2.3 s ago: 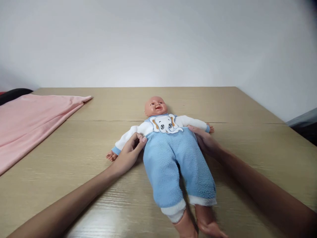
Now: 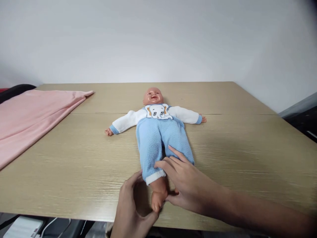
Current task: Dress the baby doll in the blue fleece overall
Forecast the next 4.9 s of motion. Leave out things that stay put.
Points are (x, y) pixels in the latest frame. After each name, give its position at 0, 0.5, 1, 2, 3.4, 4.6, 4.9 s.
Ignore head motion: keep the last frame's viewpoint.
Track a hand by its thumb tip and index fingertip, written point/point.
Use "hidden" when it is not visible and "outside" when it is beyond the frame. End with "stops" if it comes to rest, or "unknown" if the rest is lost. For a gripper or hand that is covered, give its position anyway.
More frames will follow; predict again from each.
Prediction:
baby doll in white clothes: (159, 126) (159, 125) (159, 125) (159, 126) (161, 118) (143, 112) (143, 113)
blue fleece overall: (161, 136) (161, 135) (161, 135) (161, 135) (160, 140) (137, 136) (135, 137)
left hand: (153, 198)/(141, 173) (144, 199)/(139, 182) (141, 169)/(141, 163) (187, 119)/(192, 112) (148, 103)/(148, 103) (129, 105)/(134, 108) (126, 103)/(132, 105)
right hand: (159, 195)/(153, 170) (159, 191)/(157, 157) (188, 124)/(189, 113) (209, 115)/(209, 108) (174, 139)/(173, 126) (150, 111)/(155, 114) (152, 129)/(156, 125)

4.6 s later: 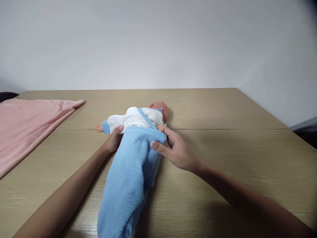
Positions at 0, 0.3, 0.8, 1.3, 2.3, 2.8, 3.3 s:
right hand: (148, 143)/(155, 142) (152, 161)/(156, 153) (157, 148)/(160, 149) (156, 151)/(157, 145) (158, 149)/(161, 152) (171, 137)/(175, 140) (172, 136)/(170, 142)

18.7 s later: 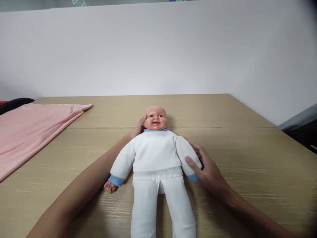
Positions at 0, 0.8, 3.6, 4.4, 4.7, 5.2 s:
baby doll in white clothes: (158, 167) (156, 153) (151, 166) stops
left hand: (144, 114)/(157, 118) (149, 108)/(159, 114) unknown
right hand: (186, 157)/(187, 144) (189, 164)/(189, 150) unknown

